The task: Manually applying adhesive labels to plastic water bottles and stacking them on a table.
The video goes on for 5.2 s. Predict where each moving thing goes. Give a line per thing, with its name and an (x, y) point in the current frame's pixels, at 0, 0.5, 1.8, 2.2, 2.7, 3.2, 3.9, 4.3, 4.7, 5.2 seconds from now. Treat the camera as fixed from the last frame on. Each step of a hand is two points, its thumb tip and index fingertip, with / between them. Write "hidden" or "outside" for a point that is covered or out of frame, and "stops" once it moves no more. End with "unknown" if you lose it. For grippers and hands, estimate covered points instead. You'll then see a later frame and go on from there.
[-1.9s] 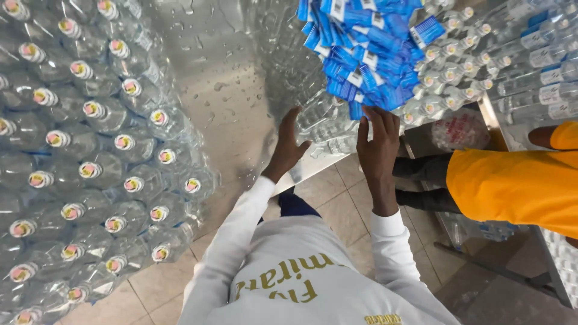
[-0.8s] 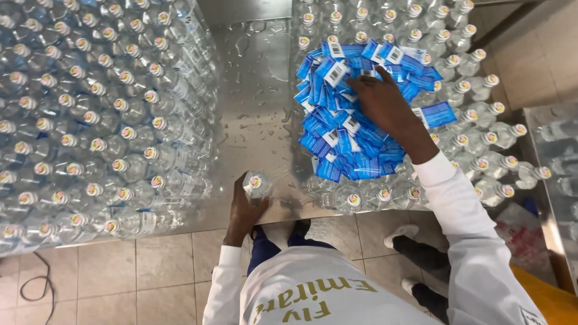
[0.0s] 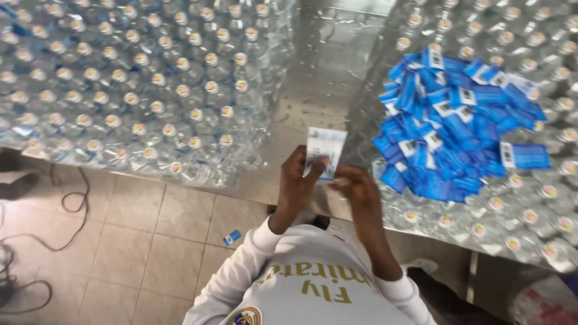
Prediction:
blue and white sleeve label: (325, 152) (317, 189) (322, 175) (315, 188) (325, 197) (322, 207) (310, 161) (316, 172) (316, 172) (309, 178)
left hand: (324, 161)/(321, 156) (304, 169)/(308, 166) (314, 175)/(311, 168) (311, 173)/(315, 170) (305, 181)/(313, 186) (307, 188)/(315, 195) (312, 163)/(303, 164) (297, 171)/(313, 161) (300, 169)/(317, 158) (297, 171)/(307, 151)
right hand: (346, 180)/(344, 170) (337, 161)/(343, 177) (321, 180)/(331, 158) (328, 181)/(332, 173) (339, 180)/(334, 188) (350, 190)/(346, 192) (312, 187)/(319, 182) (311, 193)/(316, 187) (305, 190)/(310, 184) (319, 183)/(317, 177)

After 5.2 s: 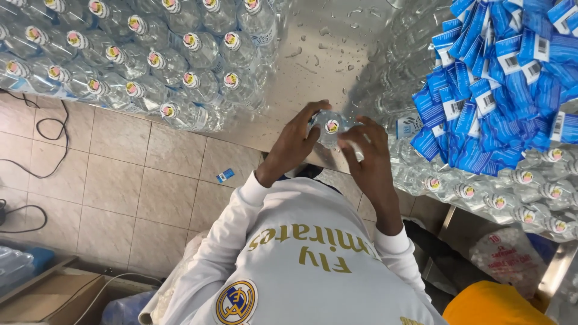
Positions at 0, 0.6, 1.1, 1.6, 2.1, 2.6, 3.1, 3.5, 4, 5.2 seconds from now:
clear capped water bottle: (330, 130) (331, 126) (330, 124) (331, 125) (329, 127) (324, 127) (309, 125) (228, 126) (214, 119) (214, 119)
blue and white sleeve label: (408, 126) (408, 126) (408, 126) (408, 126) (408, 126) (408, 126) (408, 126) (408, 126) (408, 126) (362, 133)
left hand: (315, 126)/(331, 104) (317, 133)/(327, 102) (316, 133)/(321, 106) (311, 132)/(317, 107) (307, 128)/(313, 108) (303, 124)/(309, 120) (291, 121)/(297, 123) (218, 140)/(210, 130) (234, 146)/(233, 142) (345, 135)/(350, 130)
right hand: (340, 143)/(339, 136) (350, 128)/(349, 113) (343, 130)/(348, 112) (343, 138)/(348, 118) (344, 138)/(348, 118) (335, 143)/(347, 120) (307, 140)/(326, 120) (242, 139)/(251, 117) (328, 132)/(327, 125) (403, 178)/(418, 184)

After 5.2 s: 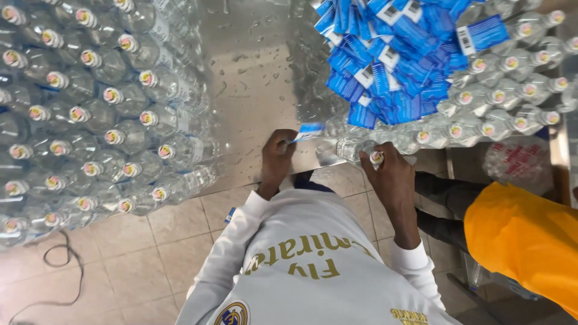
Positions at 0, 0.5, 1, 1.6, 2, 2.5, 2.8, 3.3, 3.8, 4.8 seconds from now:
clear capped water bottle: (356, 151) (274, 157) hidden hidden hidden hidden (255, 159) (255, 159) (255, 159) (264, 151)
blue and white sleeve label: (308, 133) (246, 141) (263, 147) (250, 168) (264, 159) (280, 149) (280, 162) (297, 194) (263, 143) (271, 154)
left hand: (294, 142)/(295, 136) (233, 164)/(235, 141) (246, 153)/(236, 143) (222, 153)/(252, 157) (248, 133)/(261, 169) (277, 154)/(266, 142) (285, 161)/(274, 151) (268, 180)/(283, 191) (247, 141)/(241, 149) (256, 156)/(245, 127)
right hand: (361, 154)/(377, 152) (266, 156)/(276, 143) (298, 137)/(285, 118) (243, 208)/(260, 197) (275, 129)/(295, 146) (282, 136)/(285, 126) (288, 172)/(281, 147) (302, 183)/(310, 177) (275, 169)/(276, 165) (282, 146)/(273, 136)

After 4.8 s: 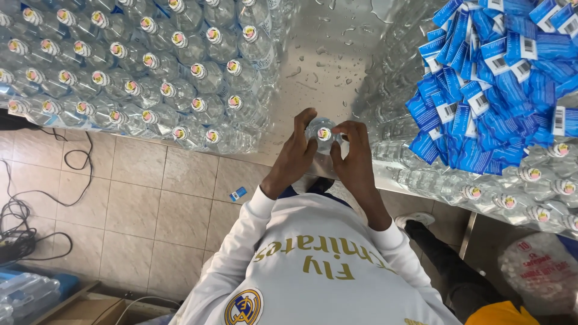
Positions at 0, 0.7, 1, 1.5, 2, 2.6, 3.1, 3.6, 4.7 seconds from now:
clear capped water bottle: (322, 137) (325, 137) (327, 137) (325, 135) (315, 110) outside hidden hidden outside
blue and white sleeve label: (323, 144) hidden hidden hidden hidden outside hidden hidden hidden
clear capped water bottle: hidden hidden hidden hidden hidden hidden hidden (400, 127) (336, 119)
left hand: (311, 139)/(315, 110) (306, 131)/(313, 113) (302, 129)/(313, 115) (298, 133)/(303, 124) (292, 105)/(297, 104) (306, 128)/(314, 127) (316, 120)/(323, 116) (387, 158)/(402, 116) (334, 139)/(322, 94)
right hand: (336, 142)/(334, 128) (338, 145)/(340, 125) (339, 146)/(341, 125) (320, 156)/(344, 127) (302, 127)/(316, 112) outside outside unknown

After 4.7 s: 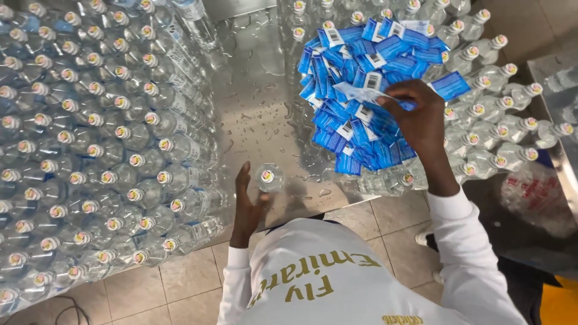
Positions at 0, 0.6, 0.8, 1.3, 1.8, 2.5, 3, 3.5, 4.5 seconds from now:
blue and white sleeve label: (363, 94) (279, 161) (283, 187) (276, 189) (270, 191) (260, 190) (276, 192) (255, 180) (274, 181)
left hand: (272, 198)/(247, 165) (276, 172)/(271, 167) (287, 186)/(279, 178) (250, 184)/(267, 190) (250, 175)/(268, 168) (265, 180)/(261, 174) (247, 177)/(255, 187) (251, 168)/(251, 178) (260, 182)/(269, 169)
right hand: (381, 98)/(387, 94) (307, 172)/(310, 158) (290, 162)/(298, 152) (242, 216)/(254, 194) (269, 154)/(289, 174) (269, 192)/(268, 181) (294, 178)/(298, 180) (269, 188)/(271, 184) (272, 201)/(277, 194)

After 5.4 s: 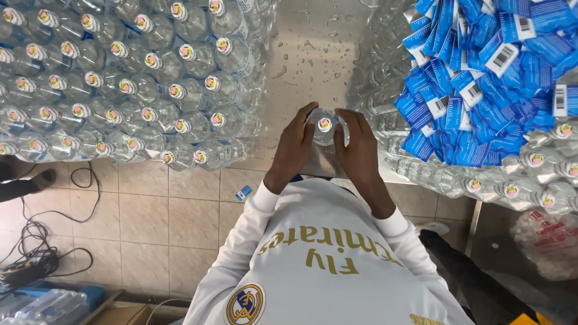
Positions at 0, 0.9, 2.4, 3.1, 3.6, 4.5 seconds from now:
clear capped water bottle: (323, 127) (321, 127) (322, 126) (321, 128) (306, 57) outside
blue and white sleeve label: (323, 136) hidden hidden hidden hidden outside
left hand: (310, 123)/(316, 102) (307, 131)/(307, 106) (301, 124)/(309, 106) (300, 129)/(301, 125) (284, 107)/(280, 95) (288, 92)/(293, 85)
right hand: (339, 125)/(336, 110) (335, 136)/(339, 113) (343, 132)/(336, 111) (307, 145)/(327, 119) (296, 71)/(315, 52) outside

